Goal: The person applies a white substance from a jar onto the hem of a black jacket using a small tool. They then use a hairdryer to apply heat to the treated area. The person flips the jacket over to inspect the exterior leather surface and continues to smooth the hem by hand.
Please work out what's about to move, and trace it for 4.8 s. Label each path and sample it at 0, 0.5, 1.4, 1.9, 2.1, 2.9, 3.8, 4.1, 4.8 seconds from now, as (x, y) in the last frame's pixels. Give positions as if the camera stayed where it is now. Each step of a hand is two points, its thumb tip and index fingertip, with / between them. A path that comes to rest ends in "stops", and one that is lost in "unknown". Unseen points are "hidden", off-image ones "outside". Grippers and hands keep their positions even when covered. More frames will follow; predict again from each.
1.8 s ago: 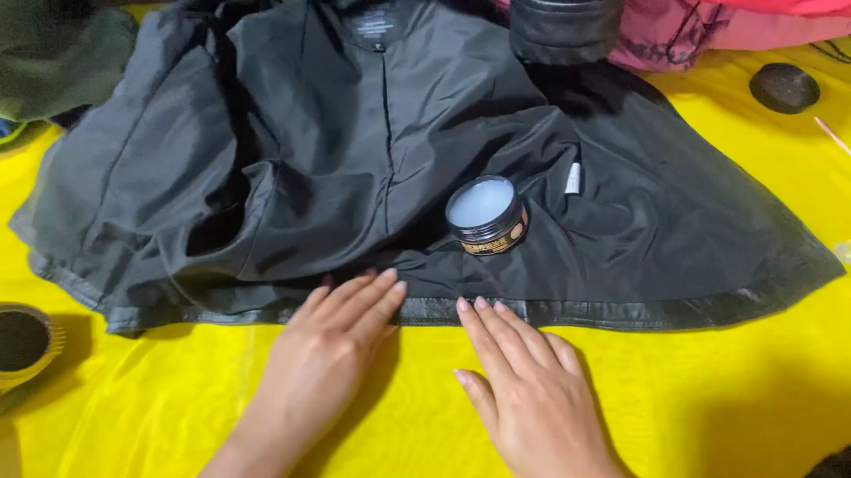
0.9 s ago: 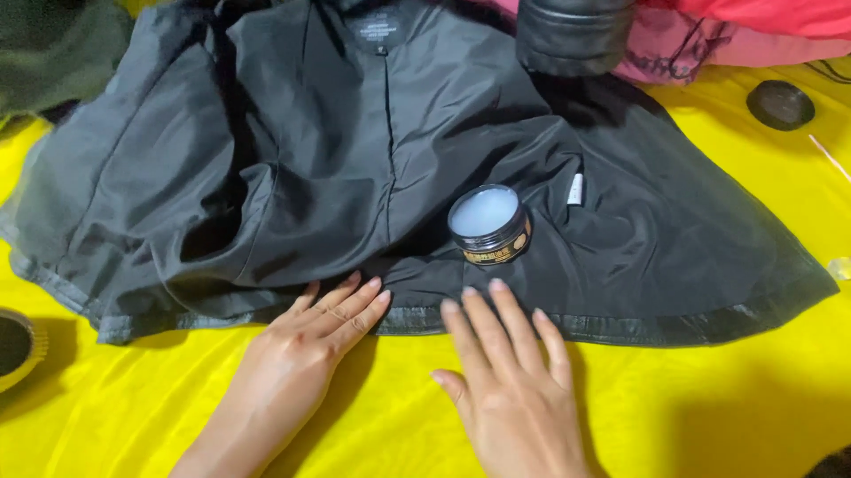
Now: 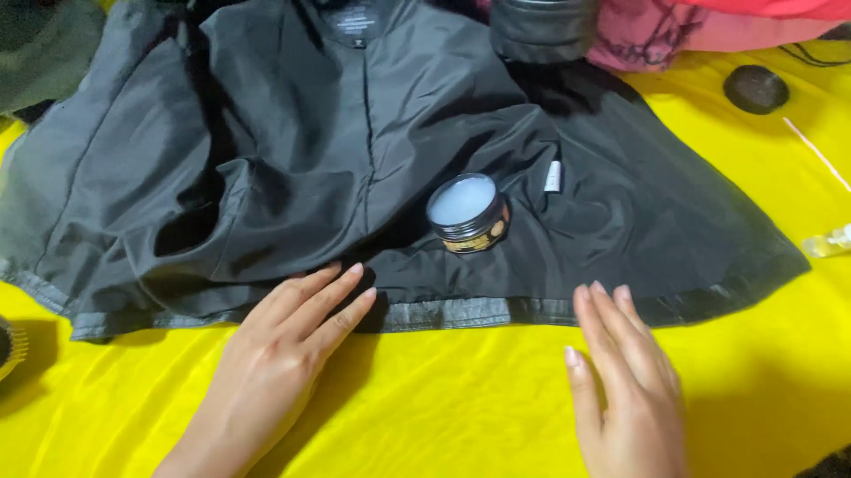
left hand: (344, 334)/(370, 287) (368, 352)/(399, 316) (365, 351)/(400, 317) (367, 351)/(400, 317) (367, 349)/(400, 318) (366, 350)/(400, 319) (332, 388)/(348, 349) (408, 324)/(419, 298) (403, 264)/(412, 268)
right hand: (574, 354)/(577, 297) (438, 364)/(424, 315) (462, 372)/(441, 328) (465, 361)/(443, 321) (469, 366)/(440, 320) (481, 370)/(457, 323) (607, 360)/(613, 317) (483, 331)/(474, 304) (505, 262)/(501, 265)

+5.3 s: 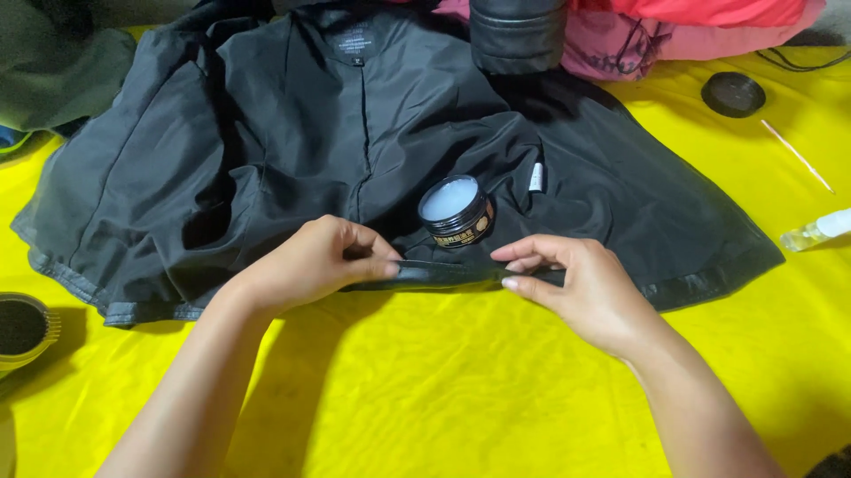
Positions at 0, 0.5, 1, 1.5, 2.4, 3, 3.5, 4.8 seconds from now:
left hand: (402, 273)/(403, 267) (191, 284)/(193, 260) (145, 201)/(134, 201) (168, 363)/(148, 285) (115, 271)/(128, 274) (135, 262)/(140, 272) (118, 227)/(120, 249) (109, 302)/(124, 267)
right hand: (511, 284)/(498, 257) (519, 251)/(511, 247) (530, 238)/(523, 230) (533, 233)/(526, 224) (544, 284)/(539, 242) (602, 279)/(597, 268) (619, 250)/(615, 247) (593, 204)/(604, 210)

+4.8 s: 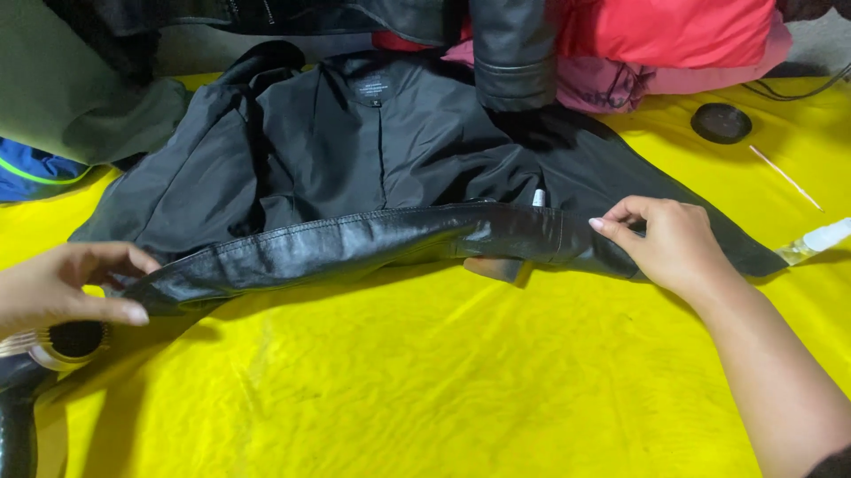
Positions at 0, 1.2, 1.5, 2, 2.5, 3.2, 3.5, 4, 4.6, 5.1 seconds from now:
black leather jacket: (388, 193) (386, 194) (384, 196) (385, 195) (383, 194) (378, 190) (377, 193) (381, 189) (383, 193) (388, 210)
left hand: (150, 317)/(164, 286) (148, 317)/(157, 278) (198, 291)/(210, 266) (224, 279)/(222, 281) (224, 270)/(222, 277) (232, 246)/(227, 258) (229, 269)/(230, 268) (205, 359)/(207, 344) (383, 300)/(386, 297) (415, 381)/(433, 351)
right hand: (593, 223)/(604, 230) (613, 224)/(616, 222) (594, 234)/(599, 226) (566, 238)/(571, 222) (564, 232)/(570, 230) (587, 203)/(572, 209) (580, 244)/(585, 235) (631, 324)/(611, 303) (540, 301)/(519, 275) (531, 370)/(503, 336)

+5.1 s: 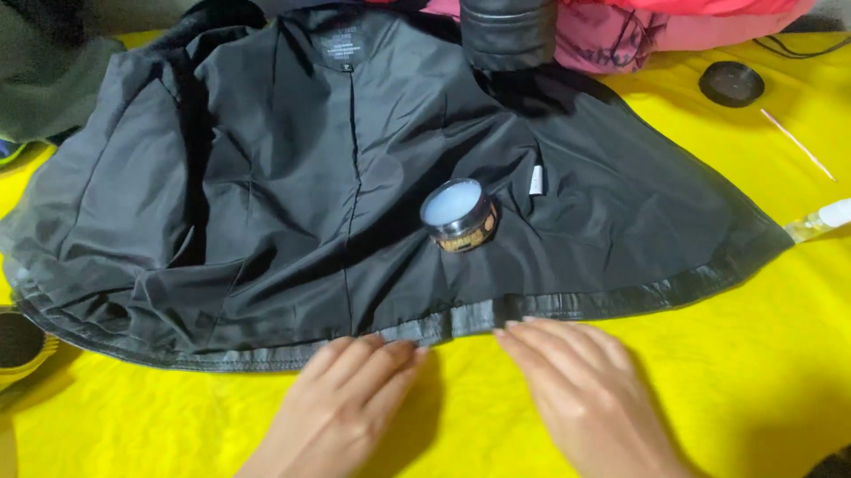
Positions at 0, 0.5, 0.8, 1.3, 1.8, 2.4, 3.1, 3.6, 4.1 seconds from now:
open black jar of white balm: (459, 215) (459, 215) (459, 215) (459, 215) (436, 292) (461, 255) (600, 202) (608, 206) (468, 261)
left hand: (403, 389)/(421, 355) (435, 333)/(439, 312) (433, 363)/(446, 338) (440, 385)/(460, 350) (435, 394)/(456, 358) (441, 385)/(464, 355) (440, 378)/(463, 342) (453, 395)/(479, 352) (462, 388)/(475, 319)
right hand: (530, 373)/(499, 337) (493, 319)/(485, 290) (523, 343)/(493, 322) (521, 374)/(483, 351) (483, 339)/(442, 265) (462, 306)/(505, 234) (586, 230)/(657, 186) (591, 240)/(626, 174) (470, 293)/(495, 216)

